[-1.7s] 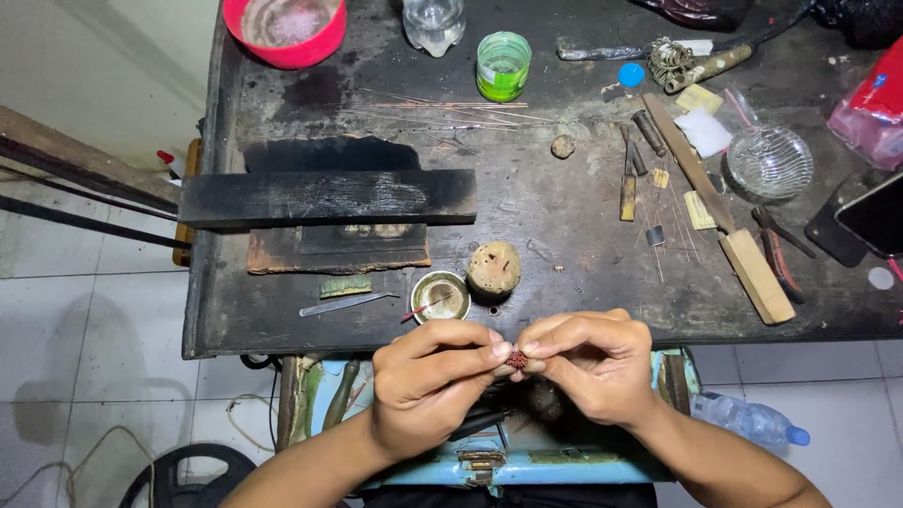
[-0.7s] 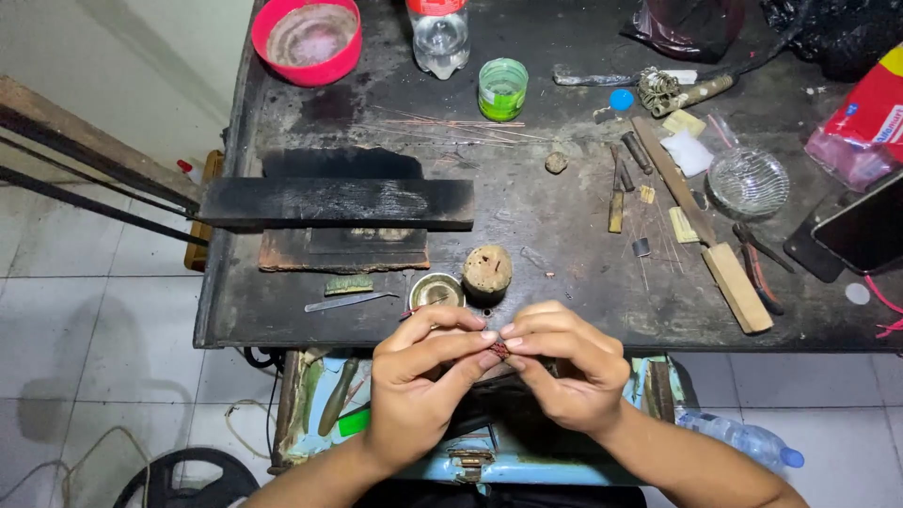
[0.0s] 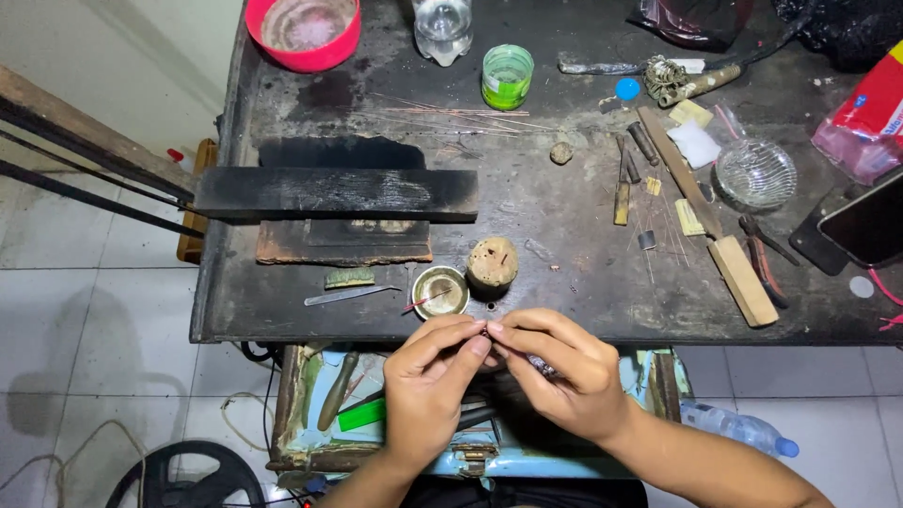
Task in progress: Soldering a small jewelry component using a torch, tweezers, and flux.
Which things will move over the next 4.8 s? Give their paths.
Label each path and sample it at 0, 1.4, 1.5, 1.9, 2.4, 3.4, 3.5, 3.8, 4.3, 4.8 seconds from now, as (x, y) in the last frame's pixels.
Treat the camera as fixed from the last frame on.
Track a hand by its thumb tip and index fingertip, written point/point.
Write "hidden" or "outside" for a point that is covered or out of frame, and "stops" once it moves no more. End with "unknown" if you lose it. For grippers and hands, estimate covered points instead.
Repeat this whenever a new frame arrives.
small copper lattice jewelry piece: (485, 333) (492, 358) (493, 360) (491, 376) (495, 384) (455, 380) (446, 374) (449, 368) (479, 376) (489, 369)
left hand: (484, 345)/(487, 328) (477, 356)/(482, 343) (477, 359)/(483, 346) (479, 374)/(480, 363) (482, 382)/(483, 372) (453, 389)/(444, 365) (442, 380)/(434, 359) (437, 370)/(433, 349) (469, 369)/(466, 356) (483, 374)/(482, 362)
right hand: (503, 346)/(495, 331) (511, 376)/(513, 368) (514, 379)/(516, 369) (515, 408)/(520, 389) (516, 421)/(518, 403) (551, 331)/(554, 316) (534, 340)/(538, 315) (529, 349)/(530, 317) (533, 385)/(535, 385) (511, 365)/(505, 357)

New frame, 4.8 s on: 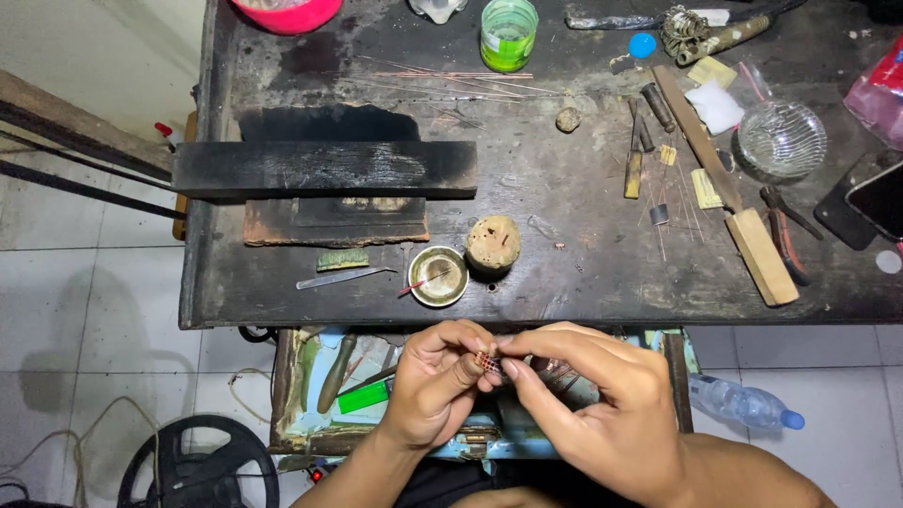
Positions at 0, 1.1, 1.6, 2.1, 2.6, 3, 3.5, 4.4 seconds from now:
small copper lattice jewelry piece: (490, 361) (488, 344) stops
left hand: (483, 363)/(482, 351) (483, 350)/(482, 336) (483, 346)/(482, 333) (483, 347)/(482, 331) (480, 346)/(481, 332) (483, 343)/(482, 330) stops
right hand: (512, 361)/(506, 352) (498, 353)/(509, 335) (499, 356)/(507, 347) (502, 352)/(505, 341) (505, 349)/(501, 335) stops

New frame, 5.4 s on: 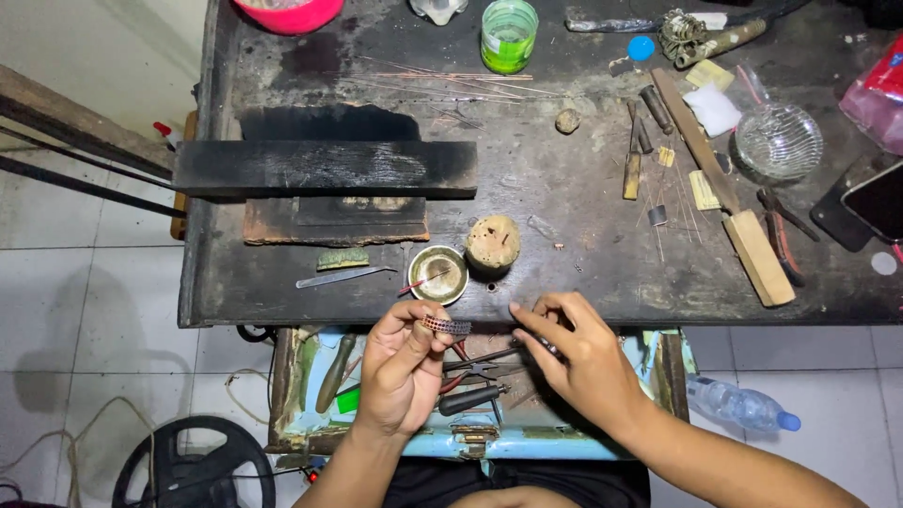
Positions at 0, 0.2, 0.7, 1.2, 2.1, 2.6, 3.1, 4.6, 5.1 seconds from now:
small copper lattice jewelry piece: (446, 326) (462, 328) (483, 346) (489, 343) (488, 337) (485, 332) (486, 329) (488, 255) (493, 299)
left hand: (428, 327)/(426, 316) (444, 330)/(444, 317) (477, 348)/(474, 337) (485, 348)/(482, 337) (482, 342)/(482, 331) (482, 339)/(483, 326) (484, 339)/(483, 326) (469, 253)/(476, 247) (466, 312)/(471, 295)
right hand: (522, 337)/(517, 305) (532, 335)/(527, 324) (504, 354)/(503, 351) (501, 346)/(512, 337) (507, 347)/(504, 342) (518, 340)/(499, 337) (523, 338)/(496, 335) (499, 261)/(503, 255) (497, 311)/(507, 301)

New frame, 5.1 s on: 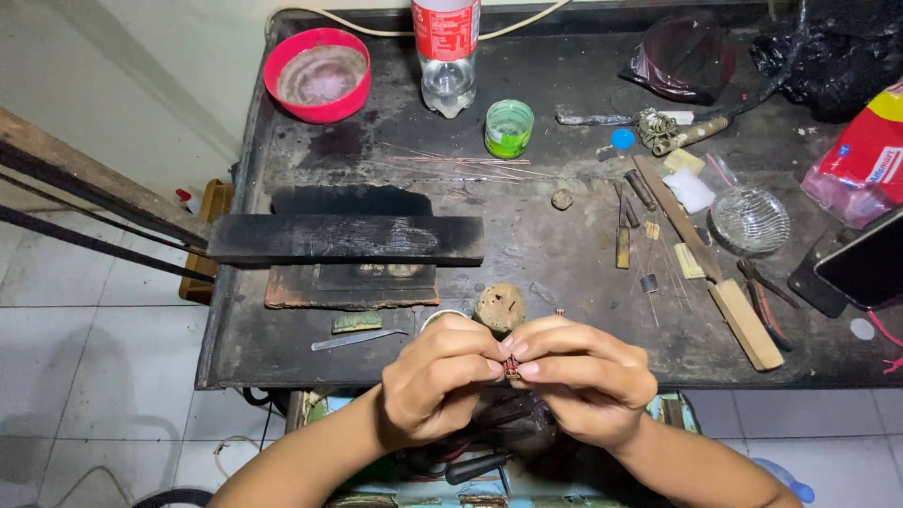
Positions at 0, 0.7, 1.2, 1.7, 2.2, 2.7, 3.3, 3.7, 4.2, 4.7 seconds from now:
small copper lattice jewelry piece: (511, 368) (513, 381) (513, 379) (511, 377) (510, 377) (524, 364) (539, 371) (532, 373) (528, 367) (526, 365)
left hand: (487, 380)/(491, 364) (484, 397)/(501, 383) (485, 395)/(498, 381) (491, 397)/(498, 378) (476, 400)/(495, 382) (486, 392)/(510, 369) (503, 379)/(521, 372) (509, 394)/(516, 374) (503, 392)/(513, 367) (503, 383)/(511, 366)
right hand: (514, 379)/(523, 370) (534, 384)/(526, 385) (533, 376)/(524, 380) (525, 374)/(526, 380) (528, 375)/(523, 382) (539, 366)/(537, 369) (563, 371)/(556, 368) (543, 377)/(546, 370) (548, 376)/(543, 367) (544, 370)/(539, 364)

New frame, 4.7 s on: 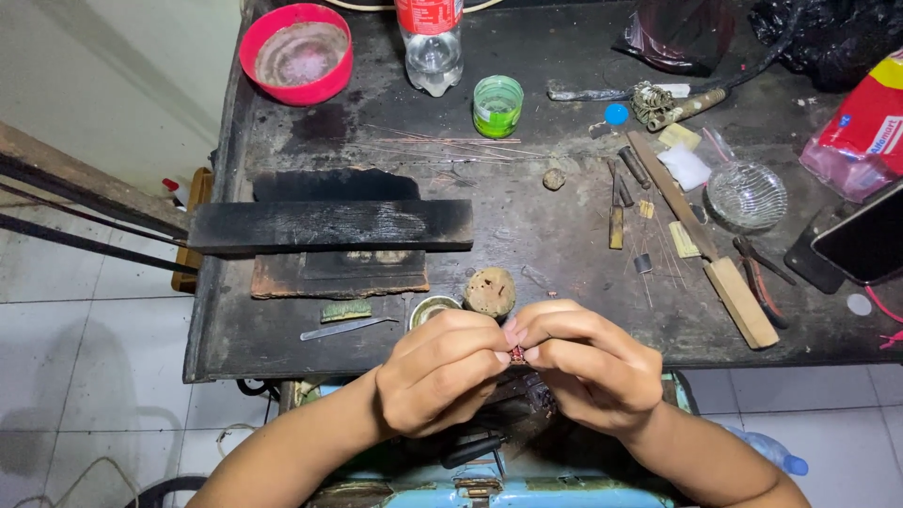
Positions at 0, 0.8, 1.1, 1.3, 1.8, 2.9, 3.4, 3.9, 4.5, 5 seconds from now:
small copper lattice jewelry piece: (516, 354) (514, 351) (513, 351) (514, 350) (517, 346) (514, 351) (519, 354) (517, 355) (517, 352) (527, 336)
left hand: (492, 374)/(500, 356) (491, 380)/(498, 356) (491, 378)/(498, 354) (489, 378)/(499, 354) (493, 370)/(495, 353) (497, 350)/(499, 340) (494, 353)/(506, 349) (495, 351)/(504, 351) (494, 347)/(503, 346) (502, 360)/(516, 337)
right hand: (534, 359)/(530, 353) (533, 357)/(529, 351) (532, 354)/(528, 348) (529, 354)/(527, 348) (537, 357)/(534, 341) (536, 377)/(543, 356) (532, 371)/(555, 361) (535, 374)/(554, 364) (532, 374)/(551, 361) (521, 340)/(540, 326)

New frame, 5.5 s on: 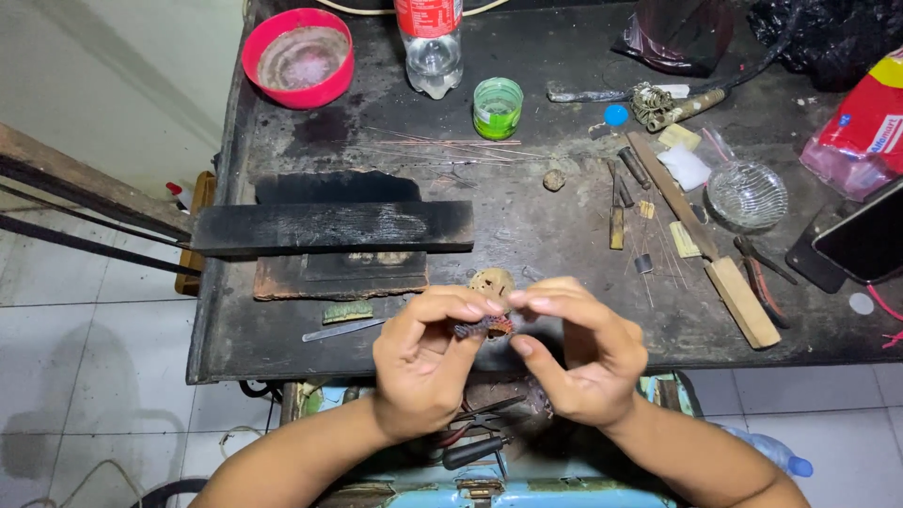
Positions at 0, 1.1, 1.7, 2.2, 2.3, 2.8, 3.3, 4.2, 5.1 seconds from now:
small copper lattice jewelry piece: (484, 326) (501, 329) (507, 320) (510, 323) (517, 324) (513, 319) (515, 320) (517, 328) (517, 328)
left hand: (481, 329)/(481, 322) (496, 345)/(488, 328) (512, 348)/(495, 327) (516, 350)/(498, 323) (515, 348)/(501, 327) (504, 335)/(498, 319) (504, 339)/(504, 319) (505, 345)/(506, 329) (505, 346)/(506, 331)
right hand: (515, 341)/(536, 306) (528, 327)/(524, 322) (525, 313)/(516, 289) (526, 310)/(511, 302) (527, 313)/(514, 307) (529, 310)/(516, 302) (526, 310)/(517, 306) (527, 320)/(515, 316) (528, 321)/(516, 317)

